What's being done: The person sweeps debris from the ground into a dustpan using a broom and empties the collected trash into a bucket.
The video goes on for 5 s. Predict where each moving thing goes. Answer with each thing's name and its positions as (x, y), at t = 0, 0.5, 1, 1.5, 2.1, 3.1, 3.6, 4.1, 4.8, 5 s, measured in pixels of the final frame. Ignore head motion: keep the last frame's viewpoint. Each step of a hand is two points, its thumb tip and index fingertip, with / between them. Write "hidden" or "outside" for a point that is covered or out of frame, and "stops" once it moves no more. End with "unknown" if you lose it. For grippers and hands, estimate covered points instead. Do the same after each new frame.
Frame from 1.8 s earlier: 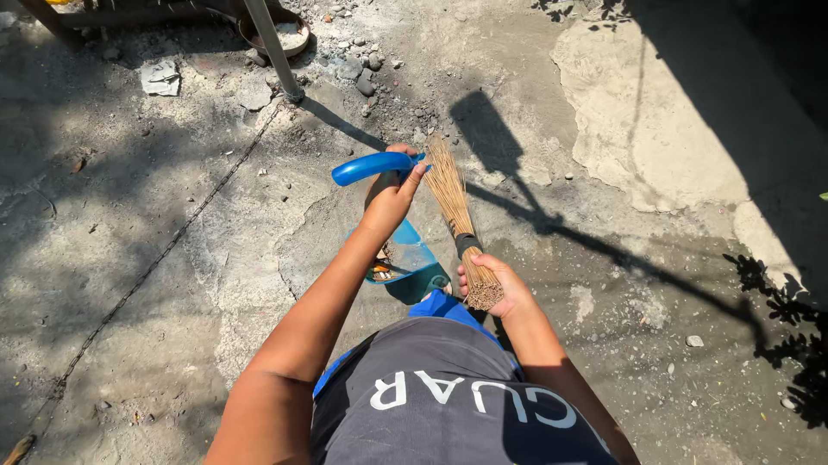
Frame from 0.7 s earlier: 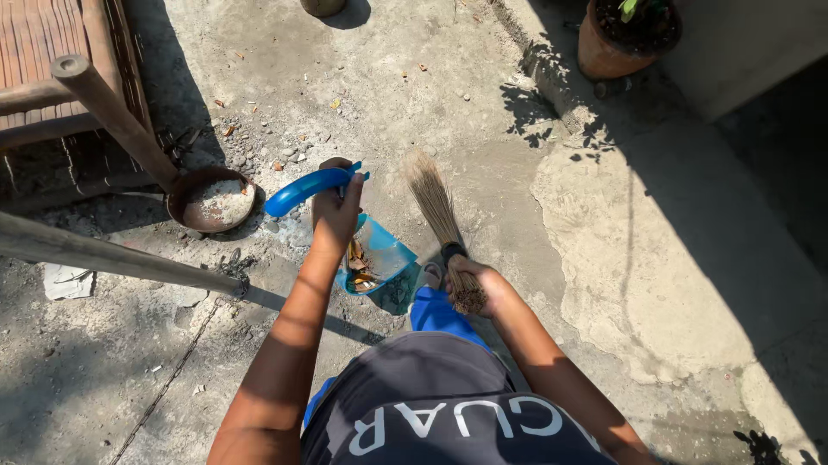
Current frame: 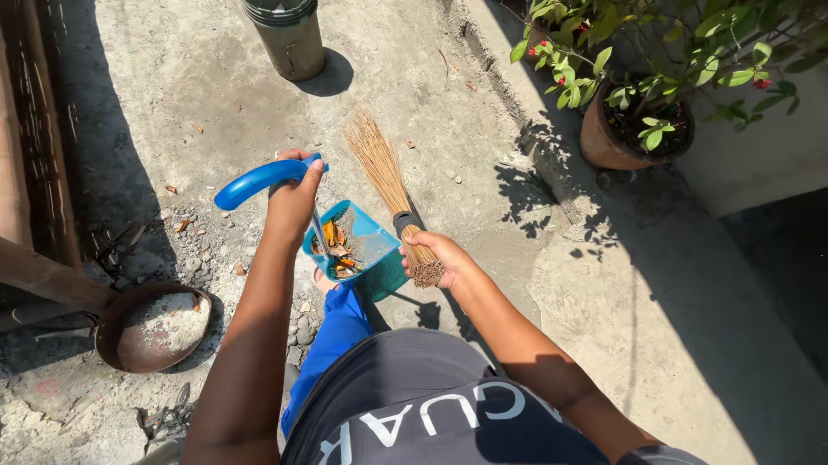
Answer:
blue long-handled dustpan: (349, 240) (274, 13) outside outside outside (333, 1) outside outside outside outside
stick broom: (395, 196) (334, 3) outside outside outside (402, 117) (361, 64) (386, 47) (444, 44) (478, 73)
left hand: (318, 160)/(308, 152) outside outside outside outside outside outside outside outside outside
right hand: (413, 237)/(406, 239) (344, 52)/(343, 57) outside outside outside (370, 134)/(389, 151) (334, 74)/(342, 90) (349, 54)/(364, 75) (409, 49)/(415, 65) (447, 70)/(451, 86)

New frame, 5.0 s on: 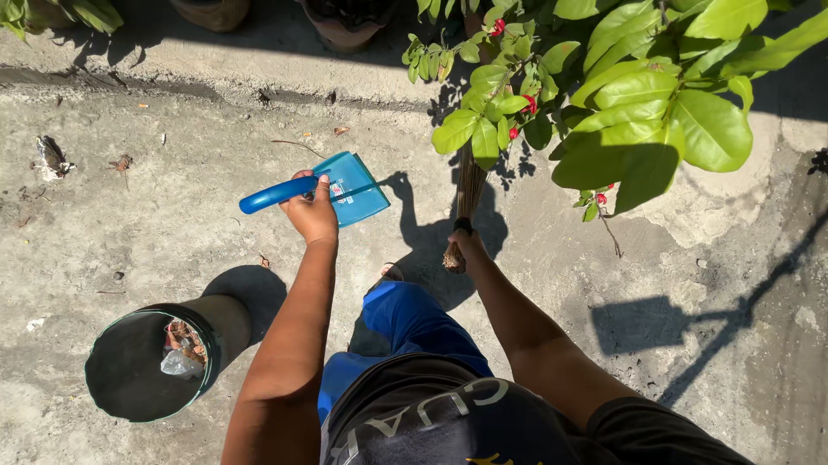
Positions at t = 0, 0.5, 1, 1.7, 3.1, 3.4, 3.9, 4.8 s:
blue long-handled dustpan: (347, 189) (326, 147) (215, 160) (177, 164) (135, 185) (134, 197) (109, 201) (170, 232)
stick broom: (467, 200) (408, 196) (421, 162) (330, 141) (307, 161) (260, 176) (216, 206) (239, 141)
thin curved brown twig: (298, 145) (298, 145) (298, 145) (298, 145) (298, 145) (142, 159) hidden hidden
left hand: (325, 178)/(310, 174) (315, 153)/(300, 150) (168, 165)/(153, 165) (140, 148)/(124, 147) (76, 189)/(61, 192) (71, 194)/(56, 198) (83, 208)/(70, 213) (137, 247)/(127, 258)
right hand: (449, 237)/(457, 235) (442, 248)/(446, 223) (413, 209)/(425, 199) (346, 188)/(358, 176) (330, 207)/(343, 186) (318, 208)/(326, 188) (275, 219)/(277, 198) (284, 95)/(278, 97)

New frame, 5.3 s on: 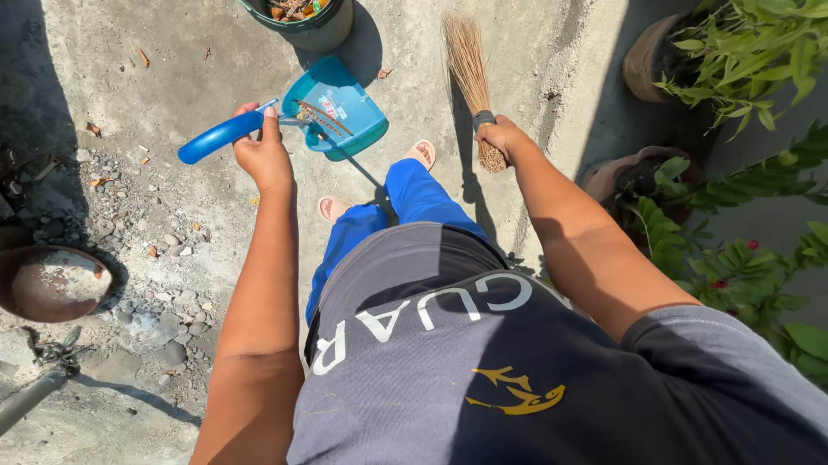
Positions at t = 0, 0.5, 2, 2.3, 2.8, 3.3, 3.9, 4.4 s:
blue long-handled dustpan: (334, 110) (278, 146) (197, 357) (197, 365) (197, 354) (137, 372) (75, 405) (44, 402)
stick broom: (474, 88) (371, 150) (256, 226) (249, 303) (247, 300) (119, 247) (52, 299) (74, 304)
thin curved brown twig: (323, 116) (279, 160) (223, 357) (206, 362) (177, 371) (146, 381) (96, 405) hidden
left hand: (273, 110)/(260, 103) (242, 151)/(225, 148) (193, 369)/(189, 376) (199, 372)/(195, 379) (198, 374)/(194, 383) (143, 411)/(142, 418) (72, 436)/(74, 443) (48, 426)/(50, 434)
right hand: (476, 139)/(484, 128) (430, 199)/(426, 173) (302, 240)/(302, 223) (285, 271)/(292, 263) (277, 266)/(276, 253) (169, 231)/(162, 209) (88, 275)/(73, 248) (80, 262)/(82, 250)

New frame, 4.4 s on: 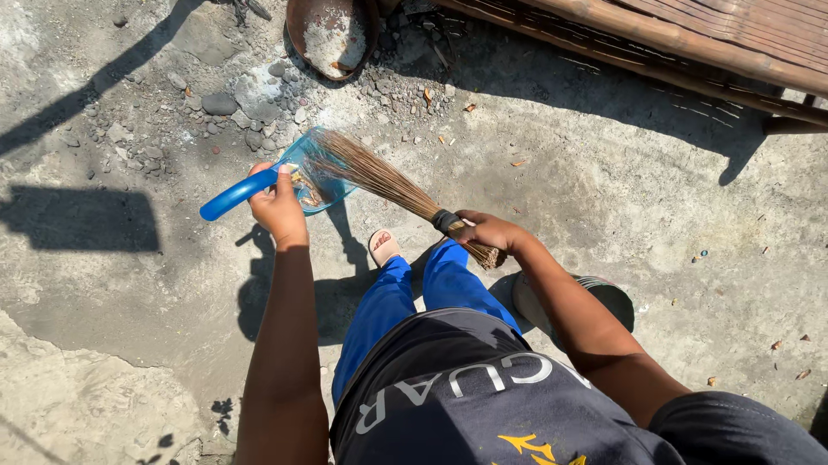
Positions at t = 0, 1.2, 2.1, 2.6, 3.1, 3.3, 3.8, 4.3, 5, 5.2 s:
blue long-handled dustpan: (314, 171) (458, 139) (473, 118) (462, 144) (458, 168) (465, 177) (511, 171) (519, 178) (510, 200) (510, 203)
stick broom: (404, 194) (495, 120) (502, 118) (524, 133) (510, 167) (538, 176) (612, 127) (596, 192) (578, 231) (603, 196)
flattened white packet: hidden hidden (538, 20) (538, 20) (538, 20) (538, 20) (538, 20) (533, 140) (512, 155) (512, 155)
thin curved brown twig: hidden (453, 155) (474, 135) (454, 156) (449, 179) (457, 187) (507, 186) (511, 192) (506, 211) (504, 217)
left hand: (284, 171)/(271, 166) (415, 169)/(405, 162) (426, 156)/(414, 148) (416, 169)/(405, 161) (413, 179)/(403, 170) (425, 175)/(415, 165) (487, 177)/(476, 173) (496, 163)/(483, 160) (497, 201)/(487, 196) (479, 208)/(465, 204)
right hand: (460, 242)/(455, 217) (508, 177)/(503, 176) (499, 166)/(495, 167) (512, 182)/(506, 184) (519, 206)/(506, 212) (547, 232)/(545, 225) (606, 178)/(620, 155) (647, 242)/(638, 213) (626, 272)/(608, 257) (635, 246)/(629, 224)

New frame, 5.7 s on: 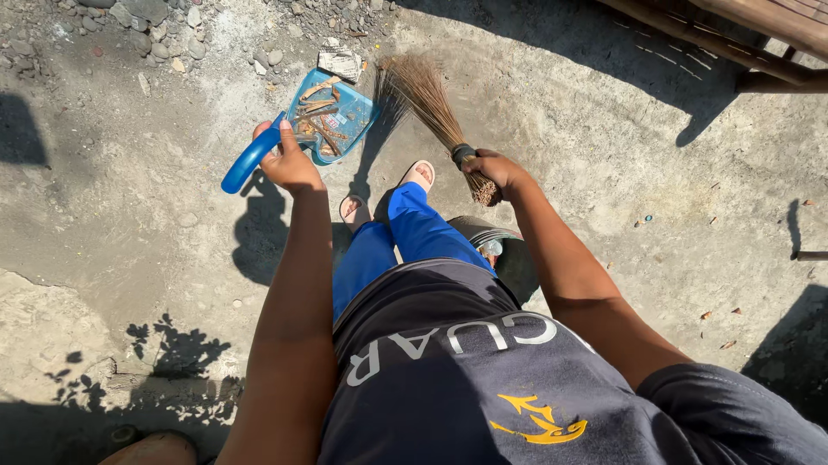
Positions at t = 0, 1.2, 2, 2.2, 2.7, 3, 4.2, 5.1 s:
blue long-handled dustpan: (330, 116) (303, 154) (300, 178) (312, 181) (467, 154) (584, 130) (592, 111) outside
stick broom: (442, 127) (434, 143) (357, 160) (355, 198) (510, 208) (552, 230) (521, 141) (602, 328)
flattened white packet: (339, 63) (302, 155) (295, 182) (337, 174) (463, 149) (581, 125) (589, 103) outside
left hand: (282, 123)/(269, 120) (260, 163)/(248, 158) (247, 159)/(238, 155) (265, 158)/(256, 153) (448, 128)/(444, 112) (547, 92)/(554, 72) (616, 117)/(626, 111) outside
right hand: (469, 168)/(469, 159) (448, 193)/(458, 173) (387, 221)/(393, 188) (394, 250)/(395, 219) (493, 258)/(487, 260) (531, 250)/(522, 250) (482, 140)/(473, 138) (530, 272)/(523, 295)

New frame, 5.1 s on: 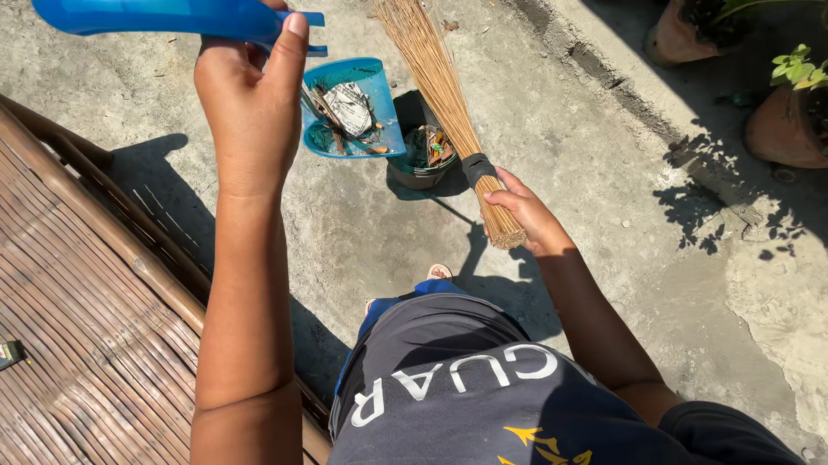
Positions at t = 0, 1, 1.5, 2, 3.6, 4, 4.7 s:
blue long-handled dustpan: (349, 110) (317, 115) (181, 217) (130, 166) hidden hidden hidden
stick broom: (449, 110) (446, 136) (261, 185) (217, 148) outside outside outside
green cigarette pack: (9, 354) (9, 354) (9, 354) (9, 354) outside outside hidden
flattened white packet: (347, 107) (328, 132) (320, 141) hidden hidden hidden hidden
left hand: (297, 27)/(288, 18) (451, 222)/(444, 203) (242, 201)/(226, 200) (166, 159)/(157, 165) unknown
right hand: (487, 196)/(486, 168) (471, 191)/(473, 166) (311, 197)/(310, 200) (247, 131)/(249, 142) (28, 223)/outside (9, 245)/outside outside

